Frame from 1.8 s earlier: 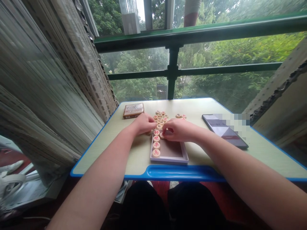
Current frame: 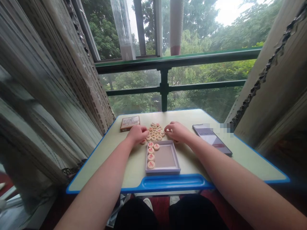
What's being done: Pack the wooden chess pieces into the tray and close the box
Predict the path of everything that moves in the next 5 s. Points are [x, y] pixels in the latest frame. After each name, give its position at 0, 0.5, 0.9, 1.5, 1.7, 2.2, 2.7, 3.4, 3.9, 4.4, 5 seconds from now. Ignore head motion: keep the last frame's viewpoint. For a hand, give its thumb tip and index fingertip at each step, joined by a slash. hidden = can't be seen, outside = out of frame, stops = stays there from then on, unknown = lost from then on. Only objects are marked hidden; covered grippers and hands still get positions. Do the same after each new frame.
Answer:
round wooden chess piece with red character: hidden hidden hidden [169, 130] [169, 131] [159, 141] [158, 144] [158, 140] [156, 134] stops
left hand: [147, 132]/[148, 135] [143, 128]/[144, 129] [144, 132]/[147, 133] [144, 131]/[147, 131] [144, 131]/[147, 132] [145, 130]/[147, 132] [145, 130]/[147, 132] [146, 130]/[147, 132] [156, 133]/[155, 137] [155, 133]/[154, 136] [156, 136]/[154, 138]
right hand: [167, 131]/[165, 131] [163, 130]/[163, 133] [175, 127]/[174, 125] [165, 131]/[165, 130] [166, 132]/[166, 131] [161, 143]/[155, 137] [160, 146]/[154, 146] [158, 144]/[158, 139] [156, 137]/[159, 133] [158, 137]/[157, 133] [159, 134]/[157, 132]

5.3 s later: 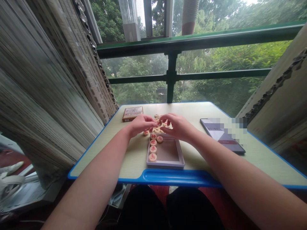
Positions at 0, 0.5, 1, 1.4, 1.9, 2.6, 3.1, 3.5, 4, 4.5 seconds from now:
round wooden chess piece with red character: [160, 125] [159, 125] [159, 125] [159, 126] [159, 127] [160, 125] [159, 126] [160, 124] [160, 134] [160, 135]
left hand: [158, 126]/[157, 127] [158, 124]/[156, 128] [156, 122]/[155, 126] [157, 123]/[156, 127] [159, 122]/[155, 128] [158, 126]/[157, 127] [158, 127]/[157, 129] [160, 128]/[158, 131] [151, 122]/[153, 124] [152, 123]/[155, 125]
right hand: [162, 128]/[160, 123] [160, 128]/[164, 126] [161, 129]/[161, 123] [160, 129]/[160, 125] [160, 131]/[161, 126] [162, 129]/[158, 124] [162, 129]/[158, 124] [163, 124]/[157, 121] [162, 132]/[157, 133] [161, 133]/[158, 134]

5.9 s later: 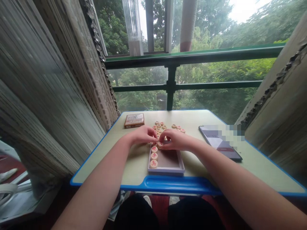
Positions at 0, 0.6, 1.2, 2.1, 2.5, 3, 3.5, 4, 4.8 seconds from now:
left hand: [157, 142]/[157, 140] [156, 137]/[156, 137] [153, 127]/[152, 128] [152, 126]/[151, 127] [152, 126]/[151, 128] [151, 126]/[151, 128] [155, 128]/[154, 127] [157, 129]/[157, 127] [160, 127]/[160, 124]
right hand: [161, 147]/[160, 143] [165, 138]/[160, 134] [163, 127]/[161, 127] [166, 126]/[165, 128] [170, 126]/[168, 128] [170, 125]/[167, 122] [162, 127]/[162, 123] [160, 127]/[161, 124] [163, 121]/[163, 122]

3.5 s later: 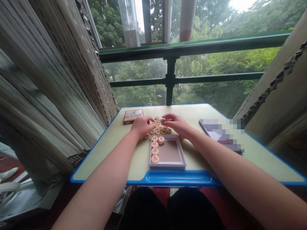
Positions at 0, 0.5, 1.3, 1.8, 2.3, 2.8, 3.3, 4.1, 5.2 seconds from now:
round wooden chess piece with red character: [164, 121] [160, 121] [161, 120] [161, 119] [161, 120] [162, 120] [167, 132] [164, 151] [161, 146]
left hand: [156, 124]/[154, 123] [158, 124]/[158, 123] [161, 122]/[160, 119] [161, 119]/[160, 119] [160, 118]/[161, 116] [161, 118]/[160, 121] [157, 120]/[151, 128] [156, 120]/[149, 129] [154, 121]/[147, 128]
right hand: [162, 123]/[162, 118] [161, 122]/[162, 119] [164, 116]/[163, 118] [162, 120]/[162, 117] [161, 121]/[162, 119] [161, 125]/[161, 118] [167, 136]/[169, 134] [167, 152]/[169, 148] [165, 149]/[169, 145]

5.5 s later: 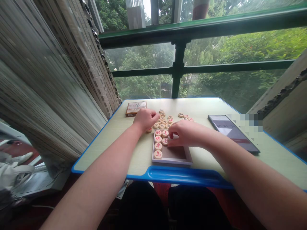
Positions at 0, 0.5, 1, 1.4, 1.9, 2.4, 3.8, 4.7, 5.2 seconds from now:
round wooden chess piece with red character: hidden hidden hidden hidden [170, 118] [170, 118] [177, 112] [165, 138] [166, 140]
right hand: [169, 144]/[173, 139] [168, 133]/[170, 130] [167, 135]/[170, 133] [170, 123]/[173, 126] [183, 112]/[177, 111] [183, 117]/[172, 117] [174, 113]/[174, 111] [166, 142]/[164, 136] [168, 145]/[166, 139]

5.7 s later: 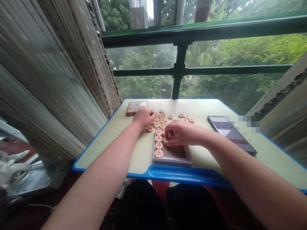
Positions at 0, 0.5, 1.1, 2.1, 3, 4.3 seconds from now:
right hand: [168, 143]/[168, 139] [169, 145]/[166, 135] [169, 144]/[168, 134] [198, 115]/[194, 111] [199, 116]/[196, 113] [195, 123]/[190, 122]

